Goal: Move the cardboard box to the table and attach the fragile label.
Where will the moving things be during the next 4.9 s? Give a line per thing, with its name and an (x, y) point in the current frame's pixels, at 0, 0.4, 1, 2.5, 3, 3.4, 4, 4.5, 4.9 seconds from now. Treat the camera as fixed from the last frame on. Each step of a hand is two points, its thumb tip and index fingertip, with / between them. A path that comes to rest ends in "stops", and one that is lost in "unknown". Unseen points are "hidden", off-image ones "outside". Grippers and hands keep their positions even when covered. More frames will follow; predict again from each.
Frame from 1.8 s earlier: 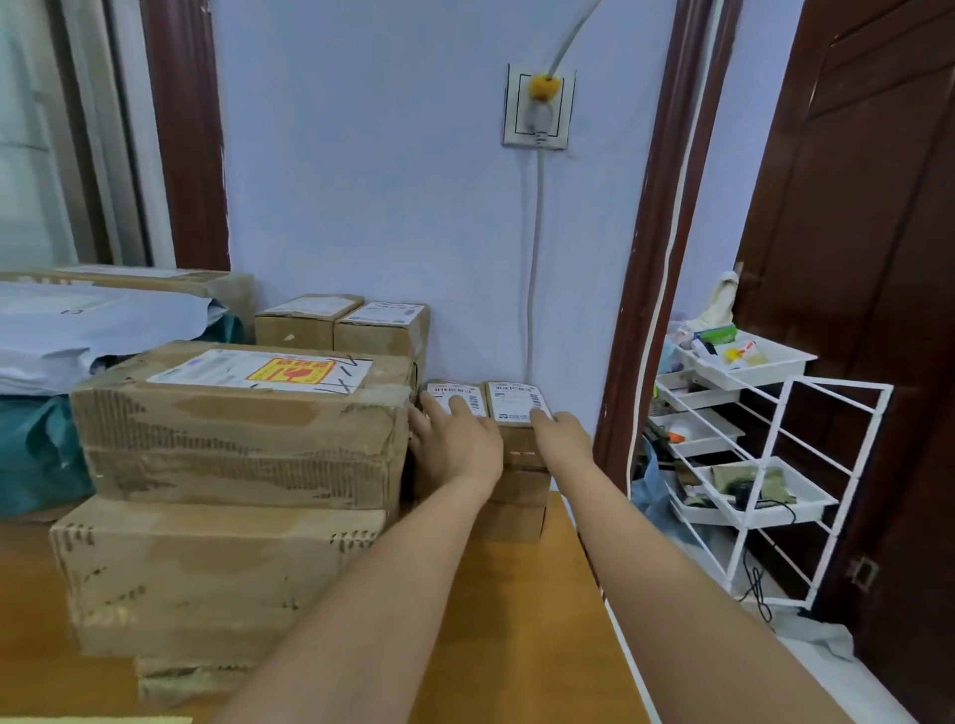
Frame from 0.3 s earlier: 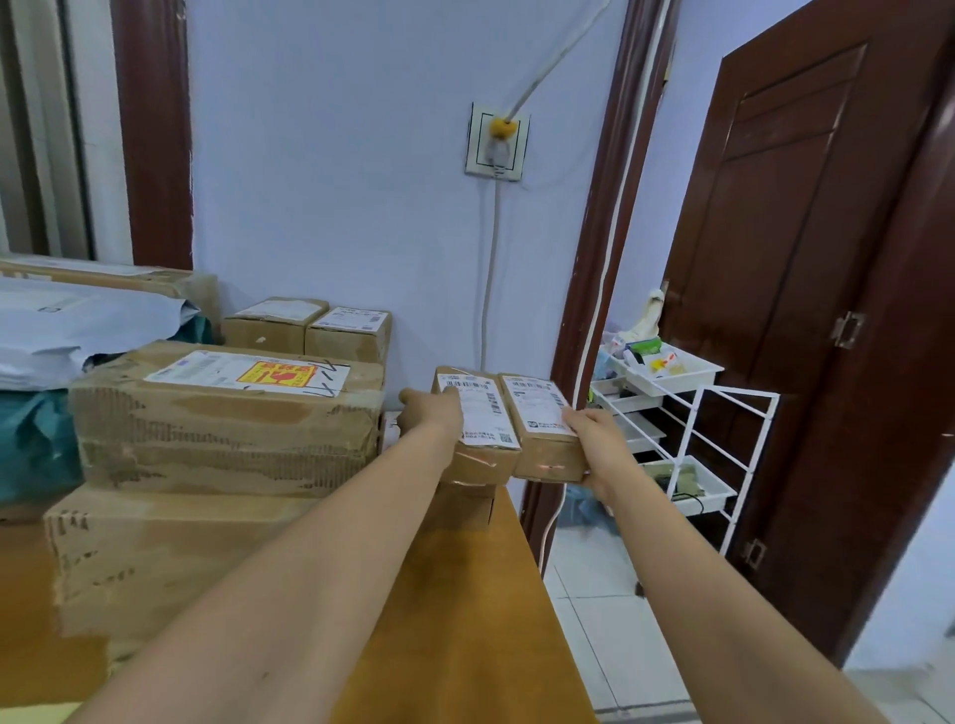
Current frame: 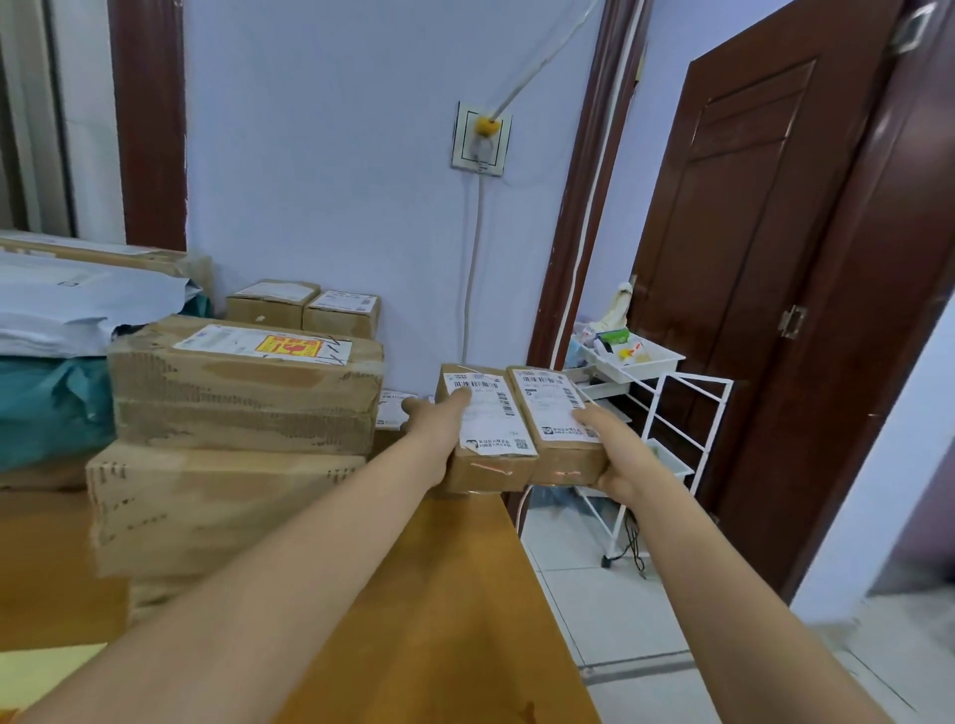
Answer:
small cardboard box with white shipping label: (486, 428) (485, 590) outside (249, 716) stops
small cardboard box with white shipping label: (557, 422) (576, 578) (428, 694) (378, 682) stops
left hand: (465, 385)/(424, 400) (458, 532)/(431, 546) (283, 656)/(258, 686) outside outside outside outside outside outside
right hand: (570, 414)/(568, 411) (585, 563)/(583, 546) (436, 679)/(451, 641) (11, 689)/outside outside outside outside outside outside

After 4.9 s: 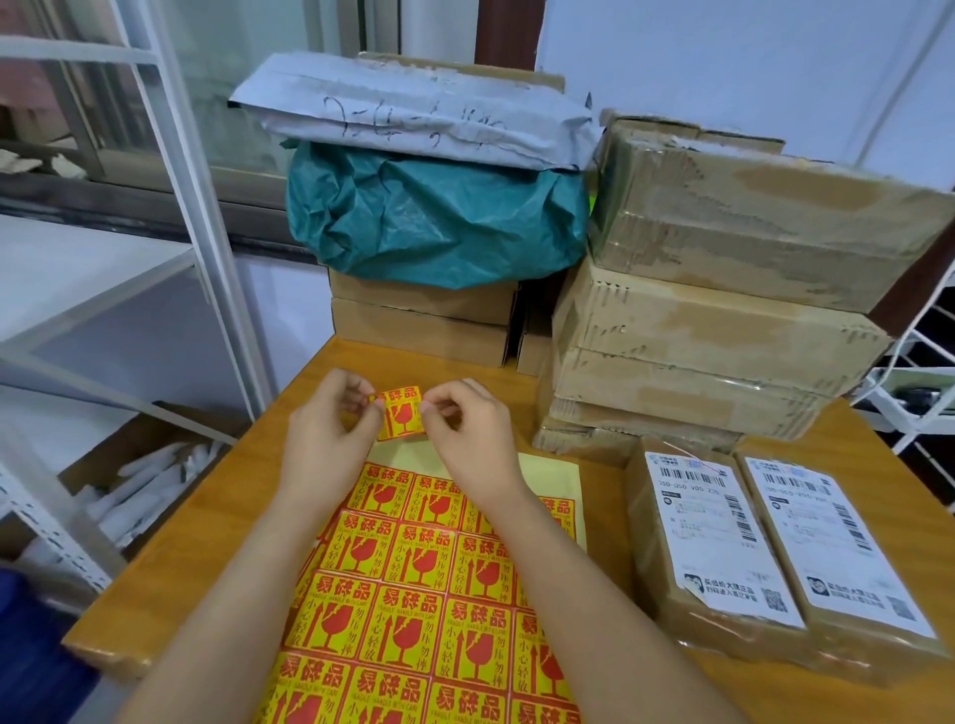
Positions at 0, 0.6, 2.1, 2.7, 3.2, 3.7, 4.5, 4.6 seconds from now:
yellow and red fragile sticker: (400, 413) (437, 387) (750, 536) (741, 540) stops
left hand: (381, 399)/(376, 394) (416, 367)/(407, 344) (678, 493)/(681, 519) (678, 502)/(676, 520) (666, 496)/(642, 484) (694, 479)/(661, 433) (640, 476)/(652, 445) (637, 477)/(653, 447)
right hand: (424, 401)/(419, 402) (468, 375)/(456, 383) (745, 520)/(756, 542) (740, 521)/(735, 536) (746, 506)/(770, 487) (718, 475)/(717, 461) (737, 484)/(714, 461) (741, 482)/(714, 461)

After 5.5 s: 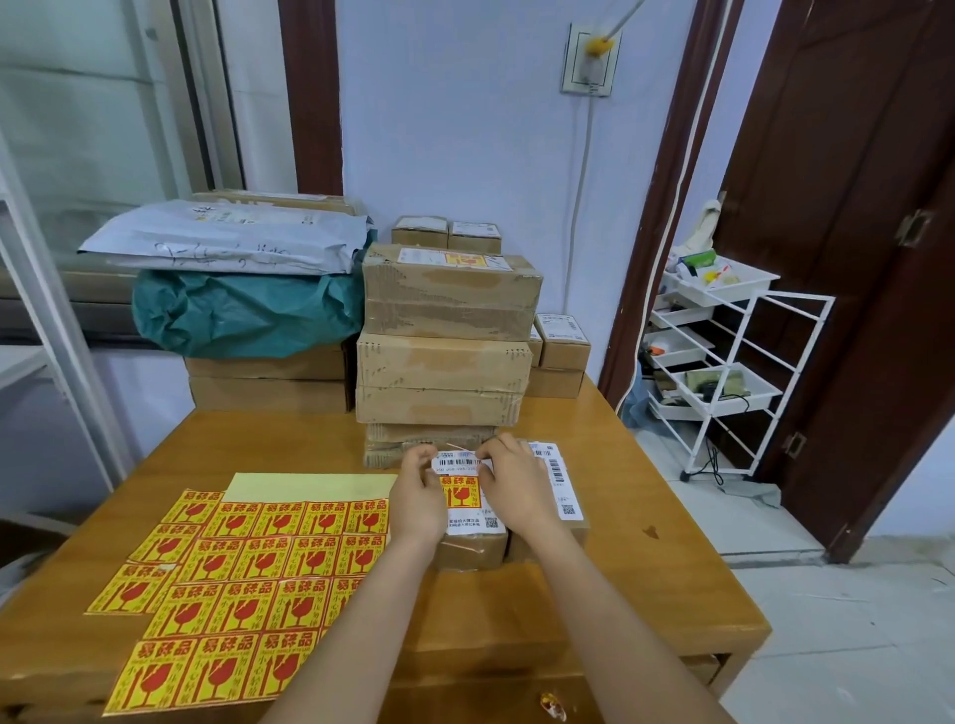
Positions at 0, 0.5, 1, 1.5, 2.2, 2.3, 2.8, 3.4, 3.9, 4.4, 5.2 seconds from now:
yellow and red fragile sticker: (367, 517) (367, 517) (367, 517) (367, 517) (367, 517) (367, 517) (367, 517) (367, 517) (364, 516) (365, 499) (550, 460)
left hand: (423, 469)/(435, 449) (424, 468)/(435, 450) (436, 473)/(434, 448) (424, 473)/(435, 452) (287, 456)/(304, 452) (267, 464)/(285, 463) (377, 505)/(363, 472) (374, 524)/(353, 470) (377, 526)/(353, 469) (379, 527)/(348, 461) (401, 481)/(403, 460)
right hand: (480, 457)/(475, 449) (484, 465)/(475, 456) (477, 474)/(475, 453) (504, 466)/(482, 458) (358, 469)/(342, 475) (339, 475)/(323, 478) (400, 503)/(389, 484) (382, 496)/(378, 502) (386, 494)/(379, 504) (389, 484)/(382, 490) (574, 449)/(565, 455)

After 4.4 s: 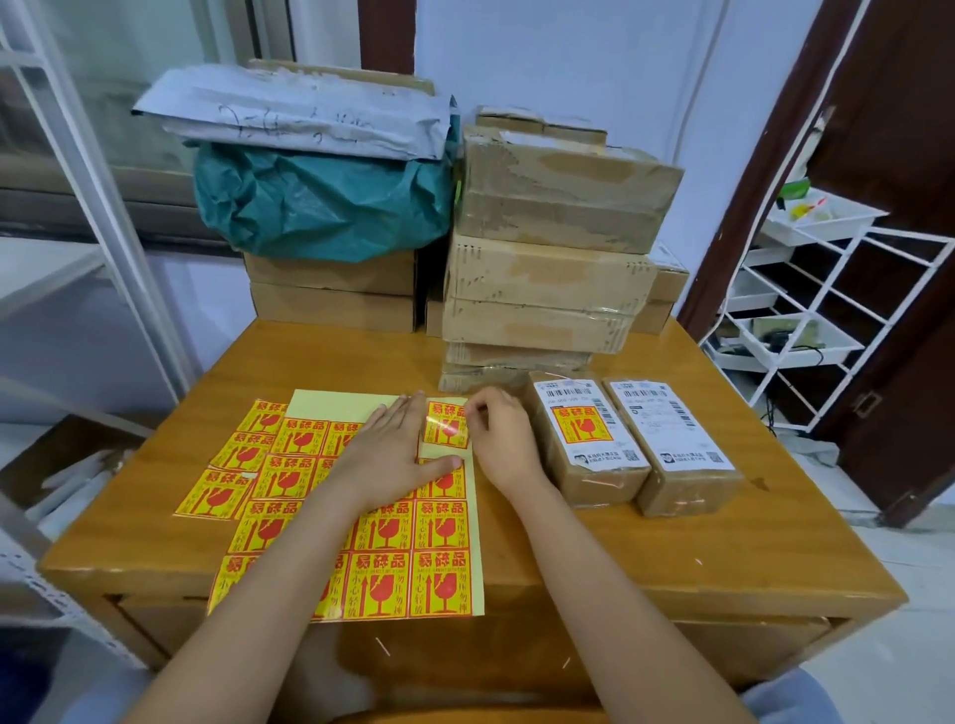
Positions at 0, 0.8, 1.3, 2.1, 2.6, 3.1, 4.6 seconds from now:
yellow and red fragile sticker: (446, 424) (677, 396) (656, 392) (628, 406) stops
left hand: (463, 454)/(426, 382) (495, 407)/(493, 385) (596, 446)/(575, 438) (596, 376)/(601, 375) (609, 393)/(601, 371) (615, 404)/(601, 367) (619, 413)/(602, 372)
right hand: (471, 410)/(464, 415) (701, 385)/(694, 392) (681, 397)/(677, 403) (630, 388)/(631, 398) (621, 393)/(626, 400) (633, 389)/(634, 399) (624, 396)/(627, 406)

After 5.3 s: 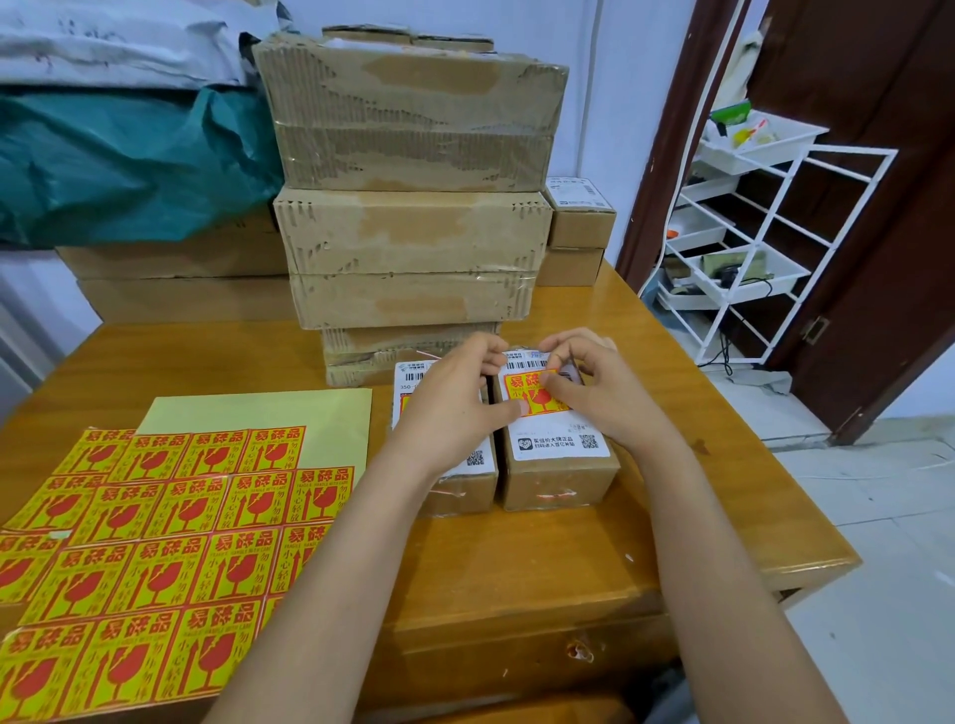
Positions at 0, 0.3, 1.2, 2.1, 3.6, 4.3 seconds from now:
yellow and red fragile sticker: (536, 393) (536, 392) (535, 394) (528, 396) (515, 400) (515, 400)
left hand: (530, 401)/(509, 341) (524, 390)/(510, 340) (531, 398)/(523, 373) (448, 341)/(477, 333) (455, 386)/(466, 399) (615, 263)/(608, 257)
right hand: (536, 377)/(541, 372) (559, 350)/(553, 330) (536, 362)/(539, 344) (551, 376)/(554, 331) (540, 383)/(538, 353) (637, 270)/(628, 278)

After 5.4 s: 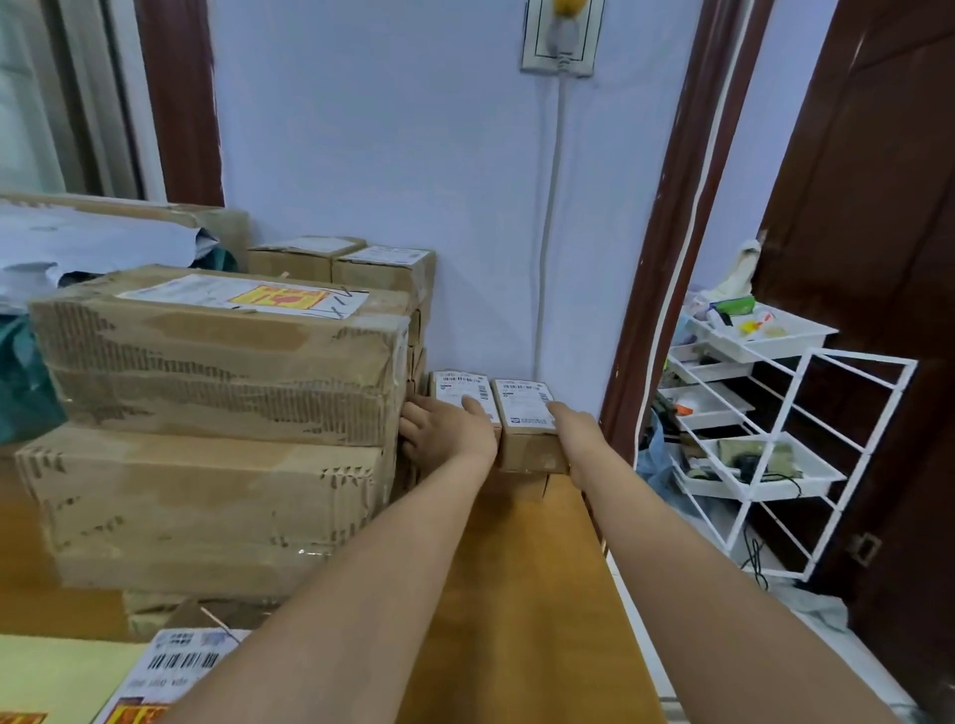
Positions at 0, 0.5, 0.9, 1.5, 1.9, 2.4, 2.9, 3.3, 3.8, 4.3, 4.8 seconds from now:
small cardboard box with white shipping label: (464, 409) (493, 438) (540, 475) (520, 646) outside outside stops
small cardboard box with white shipping label: (530, 424) (567, 443) (647, 489) (756, 698) outside outside outside stops
left hand: (459, 397)/(410, 402) (457, 403)/(433, 407) (527, 427)/(514, 447) (492, 548)/(464, 515) outside/(165, 716) (56, 703)/(145, 675) outside outside outside outside outside
right hand: (546, 401)/(545, 418) (579, 427)/(578, 439) (664, 470)/(651, 473) (764, 617)/(735, 558) outside (316, 722)/(323, 693) outside outside outside/(58, 660) outside/(1, 671) outside

